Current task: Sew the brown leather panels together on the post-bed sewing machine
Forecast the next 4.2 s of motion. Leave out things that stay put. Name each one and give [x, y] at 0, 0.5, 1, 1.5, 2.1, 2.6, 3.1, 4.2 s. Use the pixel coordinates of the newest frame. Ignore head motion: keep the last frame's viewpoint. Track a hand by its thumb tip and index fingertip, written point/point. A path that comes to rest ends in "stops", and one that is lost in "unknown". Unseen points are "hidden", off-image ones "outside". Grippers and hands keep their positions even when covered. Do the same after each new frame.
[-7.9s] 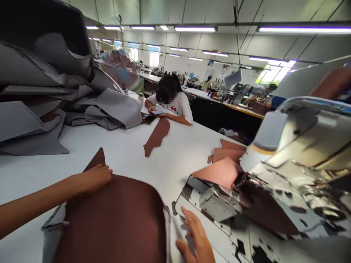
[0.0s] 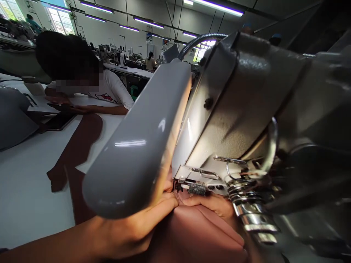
large brown leather panel with grey backing: [186, 235] [157, 236] [127, 234] [130, 223] [139, 203] [150, 180] [135, 165] [123, 182]
left hand: [153, 210]/[181, 201] outside/[184, 209] [174, 241]/[183, 217] [166, 227]/[177, 209] [169, 212]/[179, 209] [159, 190]/[176, 204] [162, 180]/[173, 192] [158, 181]/[173, 191]

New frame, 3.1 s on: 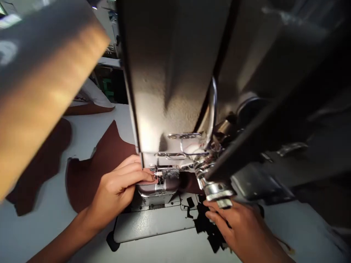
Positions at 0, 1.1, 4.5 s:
large brown leather panel with grey backing: [101, 167] [93, 187] [87, 167]
right hand: [215, 205]/[206, 207] [173, 192]/[165, 201] [208, 205]/[204, 205]

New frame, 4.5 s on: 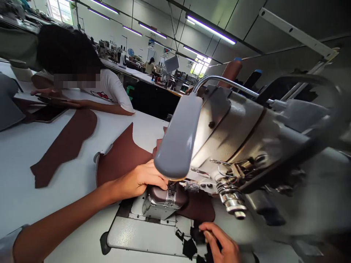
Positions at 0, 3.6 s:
large brown leather panel with grey backing: [125, 161] [135, 230]
left hand: [157, 176]/[167, 195] [172, 202]/[159, 204]
right hand: [207, 232]/[202, 231] [171, 229]/[170, 218]

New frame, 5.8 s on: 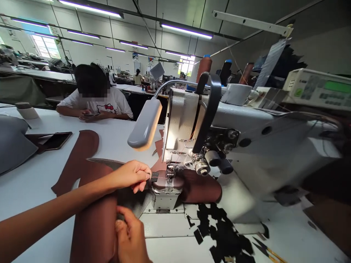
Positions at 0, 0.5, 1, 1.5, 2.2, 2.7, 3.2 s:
large brown leather panel with grey backing: [99, 216] [108, 219] [122, 204] [108, 218] [104, 221] [104, 220] [98, 225]
yellow-handled thread snips: [269, 251] [269, 251] [271, 250] [265, 244] [131, 208] [129, 208] [144, 227]
left hand: [154, 177]/[148, 183] [146, 181]/[150, 182] [157, 177]/[149, 185] [155, 180]/[150, 186] [150, 181]/[147, 188] [149, 182]/[146, 189] [132, 174]/[136, 170]
right hand: [116, 222]/[116, 210] [182, 232]/[177, 228] [267, 248]/[259, 234] [264, 247]/[259, 245] [150, 194]/[147, 202] [150, 191]/[146, 199] [162, 216]/[153, 224]

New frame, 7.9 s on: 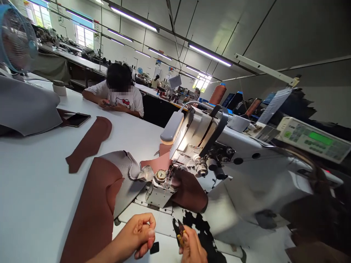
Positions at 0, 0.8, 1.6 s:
yellow-handled thread snips: [180, 235] [173, 184] [169, 179]
left hand: [162, 229]/[152, 229] [161, 186]/[164, 172] [163, 183]/[165, 172]
right hand: [185, 234]/[182, 226] [172, 186]/[174, 184] [171, 179]/[172, 179]

